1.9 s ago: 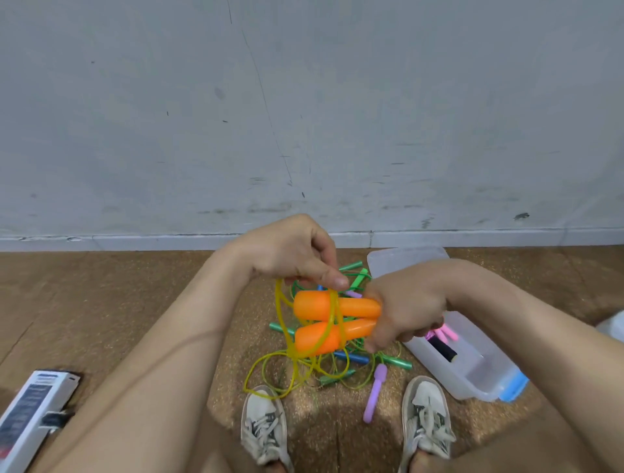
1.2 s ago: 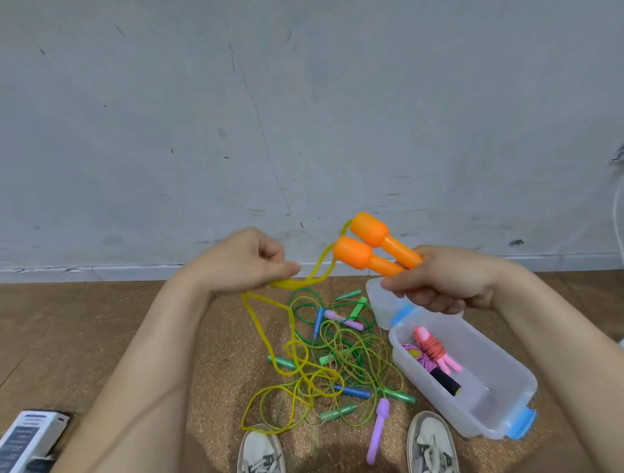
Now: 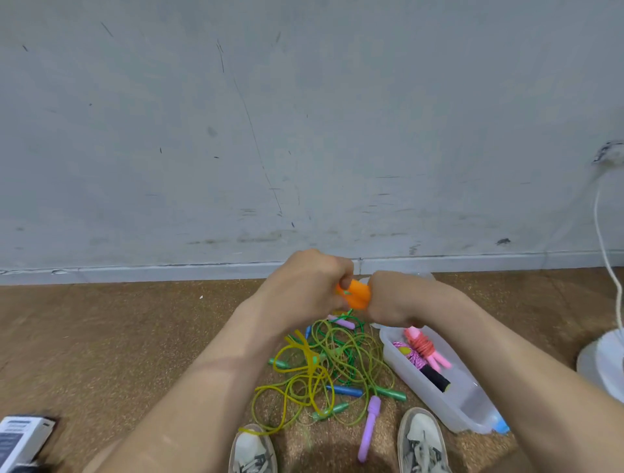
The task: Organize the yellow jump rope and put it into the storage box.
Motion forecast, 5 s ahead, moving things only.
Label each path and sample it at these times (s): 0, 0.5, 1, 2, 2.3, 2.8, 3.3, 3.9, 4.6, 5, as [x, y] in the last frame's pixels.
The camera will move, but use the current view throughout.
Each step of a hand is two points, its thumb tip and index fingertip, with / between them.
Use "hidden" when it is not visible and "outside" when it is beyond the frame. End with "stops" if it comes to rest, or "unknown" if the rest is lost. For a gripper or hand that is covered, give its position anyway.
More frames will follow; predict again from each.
yellow jump rope with orange handles: [355, 295] [328, 370] [342, 245] [333, 335] [325, 354] [313, 305] [327, 229] [344, 232] [325, 321] [308, 341]
left hand: [352, 297]/[347, 278] [348, 354]/[332, 340] [342, 256]/[335, 273] [341, 316]/[344, 299] [328, 328]/[333, 326] [332, 286]/[312, 297] [322, 255]/[322, 269] [333, 271]/[334, 273] [319, 300]/[331, 285] [310, 287]/[307, 301]
right hand: [366, 311]/[382, 313] [356, 399]/[384, 383] [335, 282]/[335, 295] [358, 338]/[359, 328] [343, 359]/[347, 343] [326, 326]/[336, 327] [313, 252]/[334, 270] [345, 266]/[356, 262] [351, 322]/[357, 317] [336, 354]/[348, 338]

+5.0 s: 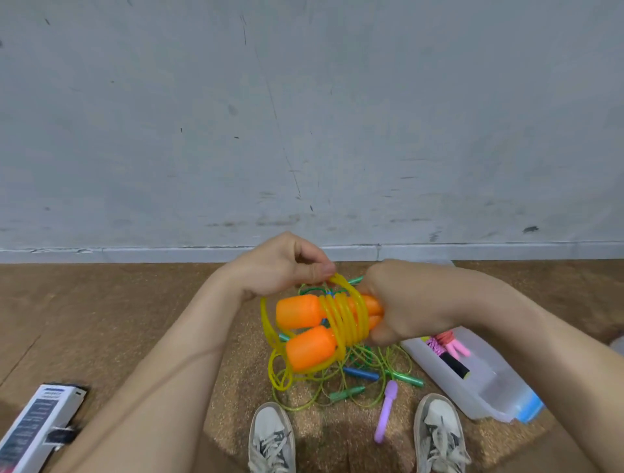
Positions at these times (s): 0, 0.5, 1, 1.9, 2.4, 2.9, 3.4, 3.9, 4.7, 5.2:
yellow jump rope with orange handles: [339, 321] [379, 200] [396, 179] [340, 312] [364, 237] [397, 224] [350, 314] [358, 271] [383, 260] [359, 295]
left hand: [341, 267]/[338, 281] [360, 230]/[365, 250] [354, 226]/[348, 236] [344, 280]/[346, 278] [359, 250]/[350, 268] [378, 274]/[377, 258] [375, 284]/[353, 270] [364, 244]/[352, 274] [374, 265]/[367, 258] [366, 262]/[364, 263]
right hand: [367, 336]/[382, 320] [380, 237]/[396, 235] [387, 208]/[399, 198] [361, 296]/[354, 291] [361, 282]/[370, 281] [402, 244]/[424, 248] [370, 324]/[381, 311] [373, 305]/[395, 299] [402, 265]/[401, 261] [378, 310]/[376, 292]

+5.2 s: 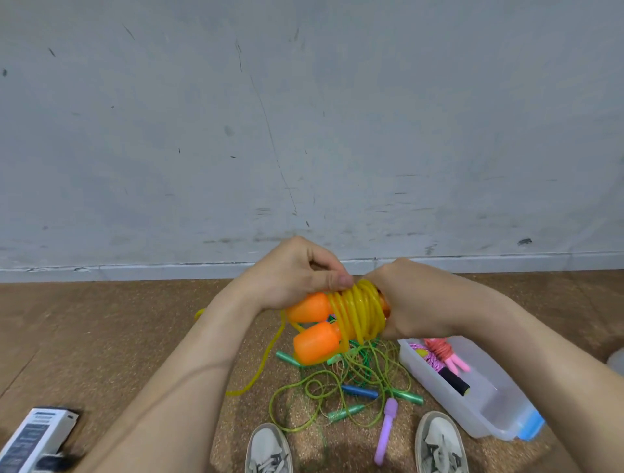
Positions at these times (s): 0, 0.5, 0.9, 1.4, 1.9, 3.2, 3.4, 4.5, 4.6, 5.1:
yellow jump rope with orange handles: [351, 314] [349, 267] [395, 232] [360, 298] [359, 321] [391, 244] [398, 244] [352, 276] [356, 272] [353, 277]
left hand: [356, 281]/[355, 282] [332, 276]/[329, 279] [347, 270]/[347, 267] [367, 301]/[365, 267] [369, 310]/[361, 295] [361, 296]/[372, 236] [405, 284]/[393, 276] [357, 235]/[340, 246] [367, 243]/[351, 249] [347, 252]/[356, 261]
right hand: [370, 328]/[369, 310] [348, 246]/[377, 285] [398, 211]/[403, 255] [353, 298]/[375, 303] [336, 325]/[351, 299] [402, 223]/[389, 241] [409, 226]/[400, 246] [344, 260]/[344, 253] [331, 288]/[339, 261] [335, 282]/[348, 261]

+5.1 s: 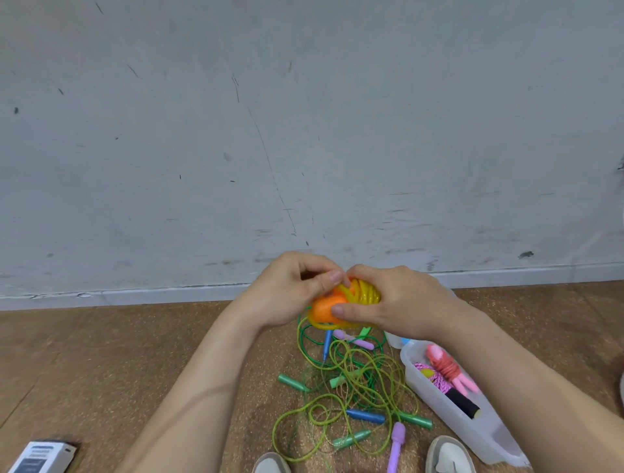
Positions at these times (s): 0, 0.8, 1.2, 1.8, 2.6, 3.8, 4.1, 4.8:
yellow jump rope with orange handles: [349, 300] [362, 280] [359, 288] [374, 295] [383, 277] [385, 273] [363, 272] [360, 255]
left hand: [342, 275]/[351, 284] [344, 287]/[346, 270] [338, 294]/[332, 274] [337, 295]/[351, 262] [365, 250]/[374, 245] [367, 251]/[355, 254] [349, 249]/[335, 253] [341, 245]/[341, 257]
right hand: [330, 306]/[344, 283] [350, 292]/[350, 249] [353, 298]/[343, 259] [361, 279]/[356, 280] [381, 250]/[363, 269] [363, 252]/[353, 252] [357, 224]/[323, 255] [379, 292]/[384, 246]

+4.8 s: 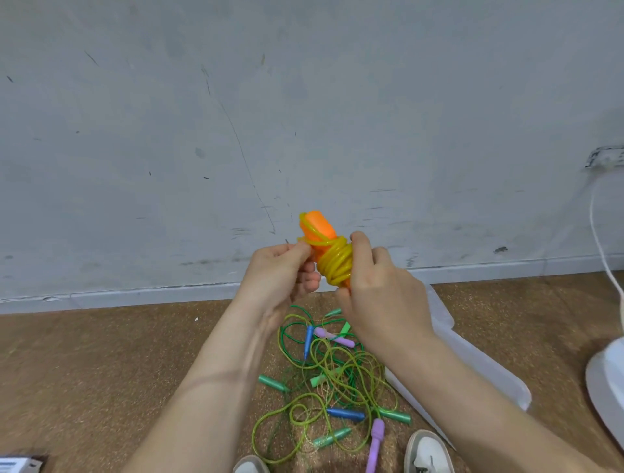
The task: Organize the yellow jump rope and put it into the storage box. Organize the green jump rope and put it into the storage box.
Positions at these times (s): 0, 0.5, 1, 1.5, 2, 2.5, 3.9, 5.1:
yellow jump rope with orange handles: [332, 257] [340, 259] [351, 268] [350, 262] [354, 265] [358, 254] [430, 290] [462, 376]
left hand: [313, 246]/[313, 259] [324, 246]/[314, 264] [333, 258]/[317, 274] [328, 237]/[333, 226] [350, 283]/[340, 239] [336, 259]/[336, 240] [411, 245]/[415, 235] [439, 400]/[438, 389]
right hand: [352, 294]/[358, 247] [342, 283]/[351, 259] [341, 291]/[329, 270] [334, 269]/[328, 232] [334, 273]/[334, 244] [345, 258]/[338, 231] [433, 264]/[454, 273] [475, 412]/[469, 380]

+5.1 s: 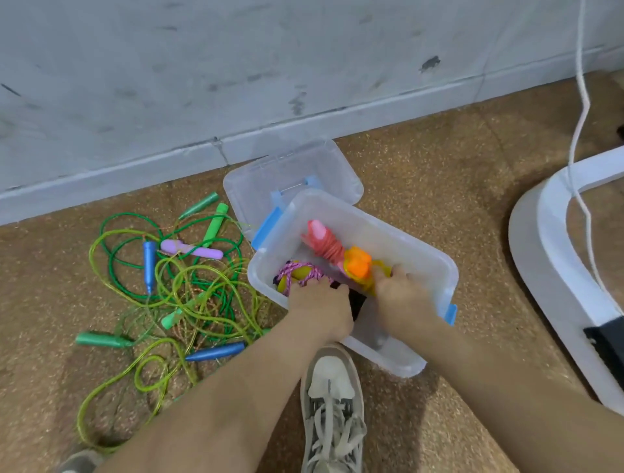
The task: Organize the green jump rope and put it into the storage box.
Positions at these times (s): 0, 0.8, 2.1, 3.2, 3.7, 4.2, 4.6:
yellow jump rope with orange handles: [369, 271] [366, 287] stops
left hand: [337, 313]/[338, 294] [198, 326]/[173, 319] unknown
right hand: [384, 311]/[379, 271] [232, 347]/[226, 311] unknown

